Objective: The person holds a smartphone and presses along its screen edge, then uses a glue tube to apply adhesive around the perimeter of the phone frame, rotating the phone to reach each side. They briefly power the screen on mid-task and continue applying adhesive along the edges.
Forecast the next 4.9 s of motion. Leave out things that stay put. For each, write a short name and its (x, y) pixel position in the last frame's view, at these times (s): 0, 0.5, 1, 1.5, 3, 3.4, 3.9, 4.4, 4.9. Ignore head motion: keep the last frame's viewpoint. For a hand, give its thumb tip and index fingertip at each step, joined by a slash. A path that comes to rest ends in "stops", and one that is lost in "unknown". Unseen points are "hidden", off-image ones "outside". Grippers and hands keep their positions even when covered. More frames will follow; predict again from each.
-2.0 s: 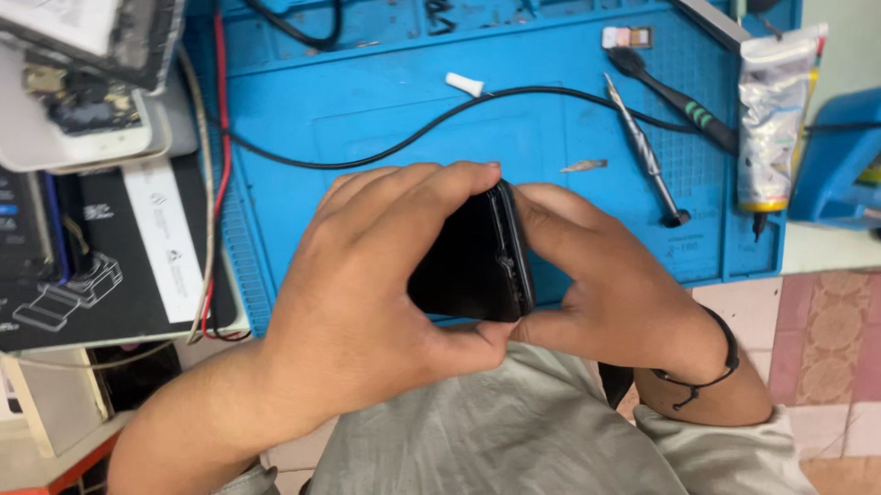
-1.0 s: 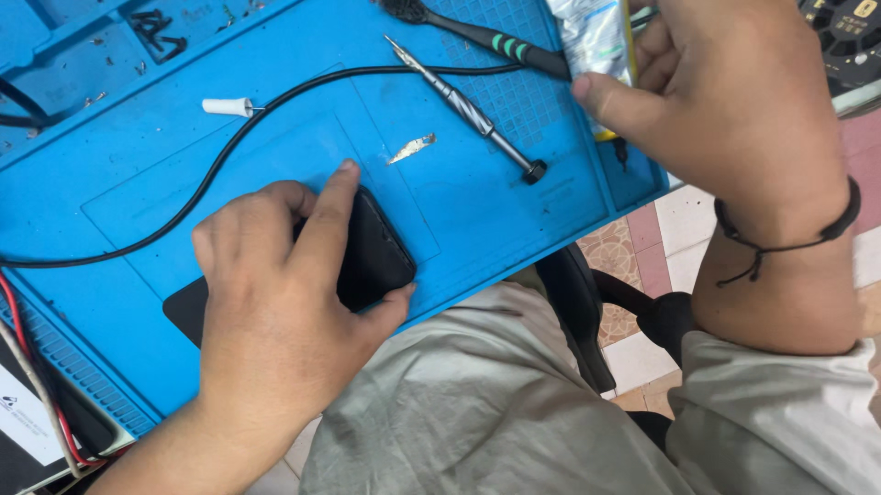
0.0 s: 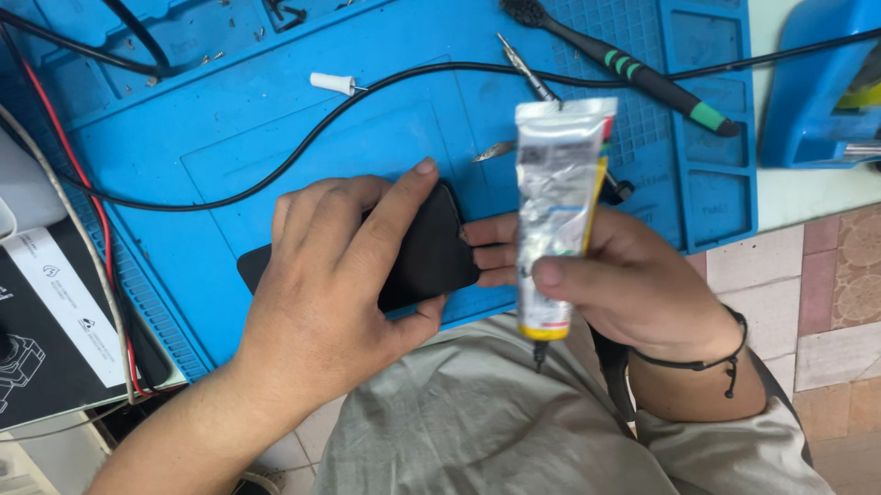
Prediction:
black smartphone: (369, 258) (351, 246) (331, 235) (322, 232) (293, 214) (289, 230) (282, 218) (280, 212) (275, 215)
silver glue tube with yellow collar: (557, 220) (549, 197) (630, 103) (806, 166) (558, 130) (533, 102) (507, 105) (493, 101) (493, 109)
left hand: (431, 299)/(429, 171) (377, 304)/(342, 168) (352, 299)/(340, 194) (342, 284)/(308, 186) (335, 273)/(251, 168) (328, 285)/(249, 180) (330, 274)/(222, 165) (328, 270)/(225, 166) (324, 271)/(225, 172)
right hand: (546, 264)/(495, 227) (531, 241)/(482, 214) (578, 151)/(552, 125) (815, 180)/(795, 138) (468, 162)/(493, 125) (439, 144)/(466, 107) (414, 145)/(428, 114) (403, 146)/(417, 112) (400, 153)/(414, 120)

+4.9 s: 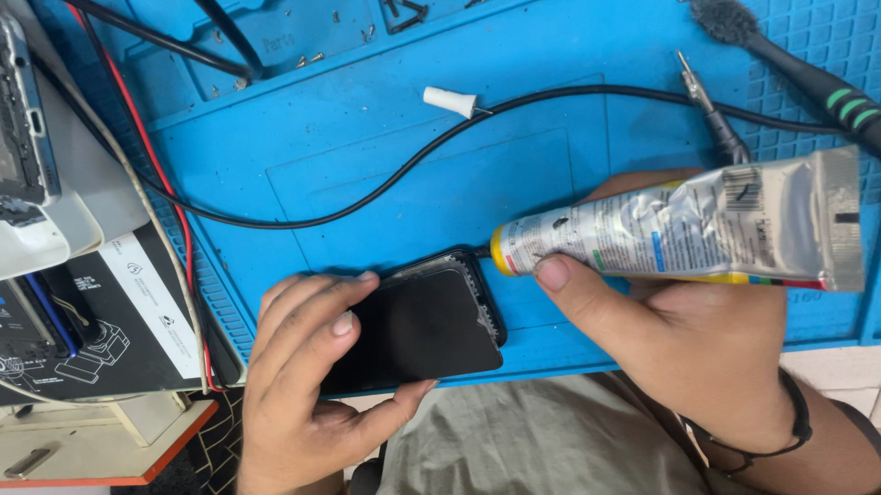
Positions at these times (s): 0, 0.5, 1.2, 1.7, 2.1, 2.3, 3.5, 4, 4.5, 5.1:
black smartphone: (391, 327) (387, 331) (385, 334) (382, 337) (381, 340) (382, 341) (390, 343) (393, 343) (392, 344) (388, 352)
silver glue tube with yellow collar: (677, 231) (672, 235) (678, 243) (675, 247) (669, 248) (671, 248) (674, 260) (672, 263) (671, 262) (725, 287)
left hand: (430, 376)/(351, 304) (429, 379)/(349, 308) (428, 381)/(347, 314) (425, 386)/(344, 317) (423, 388)/(343, 320) (423, 388)/(344, 319) (430, 392)/(345, 327) (433, 390)/(347, 328) (430, 393)/(348, 330) (427, 393)/(340, 333)
right hand: (545, 270)/(570, 233) (539, 272)/(565, 235) (547, 276)/(572, 244) (549, 280)/(572, 247) (544, 281)/(564, 249) (540, 280)/(561, 248) (550, 299)/(577, 261) (551, 303)/(584, 265) (549, 301)/(577, 267) (609, 304)/(639, 283)

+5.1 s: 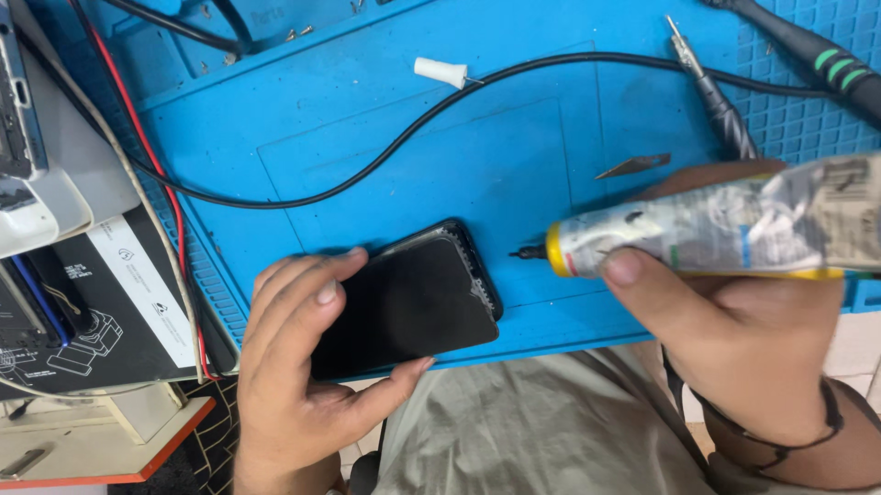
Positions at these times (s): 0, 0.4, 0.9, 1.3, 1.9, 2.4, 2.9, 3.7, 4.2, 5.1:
black smartphone: (385, 307) (388, 307) (389, 308) (380, 309) (379, 311) (380, 313) (379, 314) (392, 314) (396, 314) (407, 298)
silver glue tube with yellow collar: (723, 227) (732, 262) (700, 267) (693, 270) (684, 272) (687, 277) (688, 279) (699, 276) (754, 259) (796, 267)
left hand: (425, 354)/(335, 278) (429, 352)/(327, 270) (432, 354)/(324, 272) (426, 354)/(317, 273) (424, 353)/(314, 275) (427, 354)/(320, 275) (427, 356)/(319, 279) (431, 364)/(319, 284) (433, 349)/(330, 278) (431, 332)/(321, 245)
right hand: (607, 253)/(636, 232) (610, 294)/(630, 262) (573, 298)/(594, 262) (571, 298)/(593, 265) (567, 300)/(588, 267) (572, 305)/(592, 273) (569, 307)/(593, 277) (578, 306)/(599, 271) (632, 293)/(658, 260) (711, 292)/(747, 249)

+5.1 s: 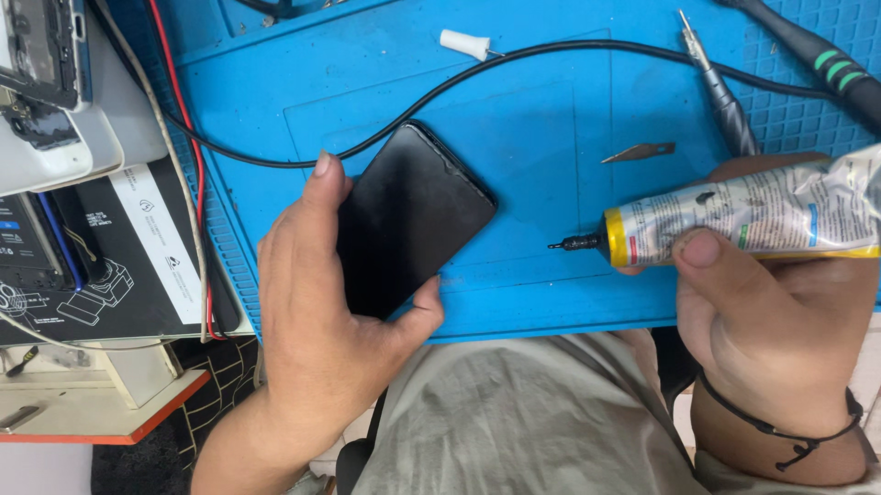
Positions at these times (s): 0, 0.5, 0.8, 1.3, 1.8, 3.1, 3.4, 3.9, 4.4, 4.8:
black smartphone: (399, 231) (391, 231) (377, 231) (373, 230) (375, 231) (356, 220) (353, 221) (348, 223) (354, 225) (376, 224)
silver glue tube with yellow collar: (771, 214) (768, 212) (765, 209) (748, 207) (751, 209) (648, 199) (633, 195) (635, 204) (577, 264) (729, 191)
left hand: (421, 277)/(321, 157) (422, 273)/(289, 161) (413, 280)/(279, 154) (406, 276)/(274, 154) (409, 272)/(279, 154) (409, 267)/(238, 145) unknown
right hand: (691, 241)/(727, 200) (695, 240)/(713, 205) (695, 237)/(707, 210) (685, 228)/(694, 189) (689, 227)/(698, 193) (556, 207)/(601, 162) (543, 208)/(601, 176) (546, 216)/(608, 181) (528, 319)/(521, 277) (655, 209)/(675, 162)

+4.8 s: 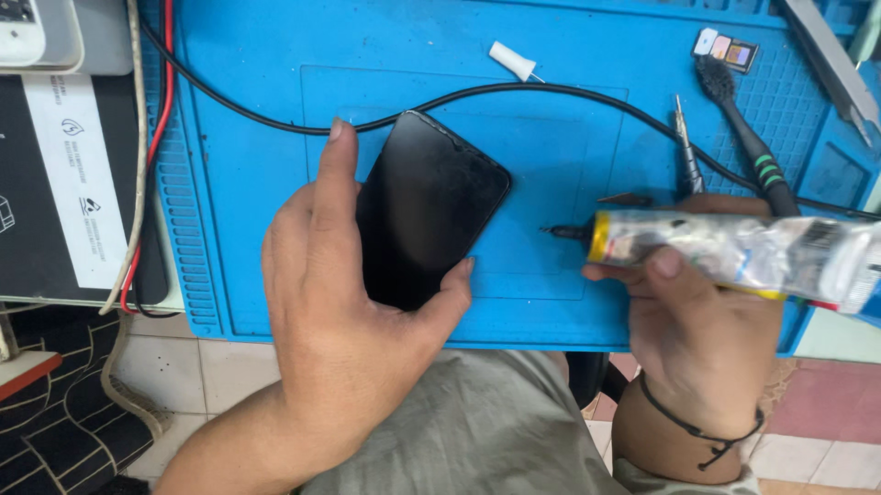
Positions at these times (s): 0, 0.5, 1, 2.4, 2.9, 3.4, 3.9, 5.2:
black smartphone: (418, 220) (441, 252) (444, 234) (417, 195) (412, 189) (406, 189) (405, 194) (407, 203)
silver glue tube with yellow collar: (730, 252) (731, 258) (705, 228) (691, 206) (685, 206) (680, 210) (680, 211) (669, 228)
left hand: (457, 269)/(335, 132) (478, 290)/(350, 161) (477, 279)/(350, 150) (458, 248)/(329, 112) (449, 244)/(330, 109) (444, 242)/(325, 106) (445, 248)/(323, 112) (452, 254)/(327, 123)
right hand: (668, 256)/(683, 219) (657, 247)/(687, 221) (630, 218)/(668, 195) (611, 207)/(654, 194) (608, 206)/(651, 189) (602, 213)/(646, 193) (606, 211)/(648, 193) (592, 232)/(634, 204)

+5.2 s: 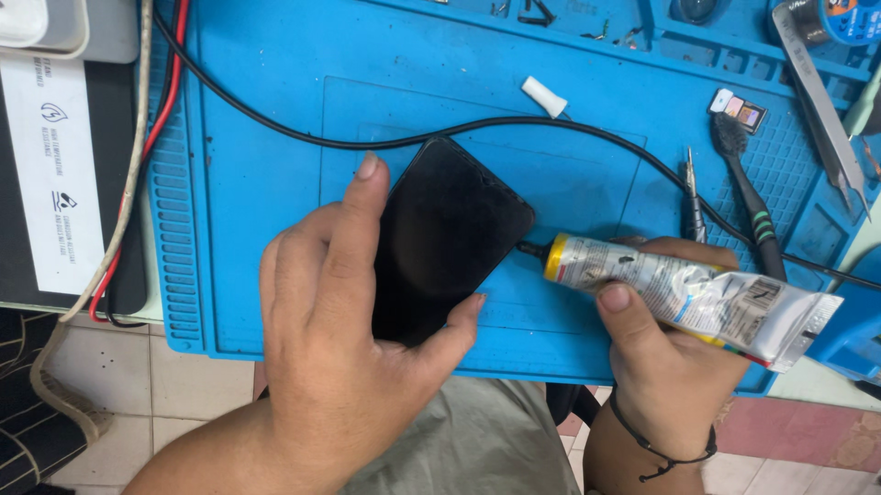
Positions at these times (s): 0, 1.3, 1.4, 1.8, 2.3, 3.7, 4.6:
black smartphone: (436, 250) (443, 272) (441, 274) (438, 270) (442, 235) (432, 222) (439, 225)
silver glue tube with yellow collar: (688, 292) (670, 271) (669, 275) (659, 266) (738, 286) (669, 281) (669, 291)
left hand: (471, 301)/(365, 163) (472, 316)/(376, 192) (471, 322)/(373, 195) (447, 337)/(359, 213) (464, 303)/(359, 171) (461, 289)/(340, 156) (462, 296)/(344, 161)
right hand: (612, 288)/(651, 261) (683, 295)/(660, 250) (677, 297)/(660, 249) (663, 282)/(640, 240) (698, 286)/(712, 250) (595, 274)/(632, 254) (586, 285)/(624, 262)

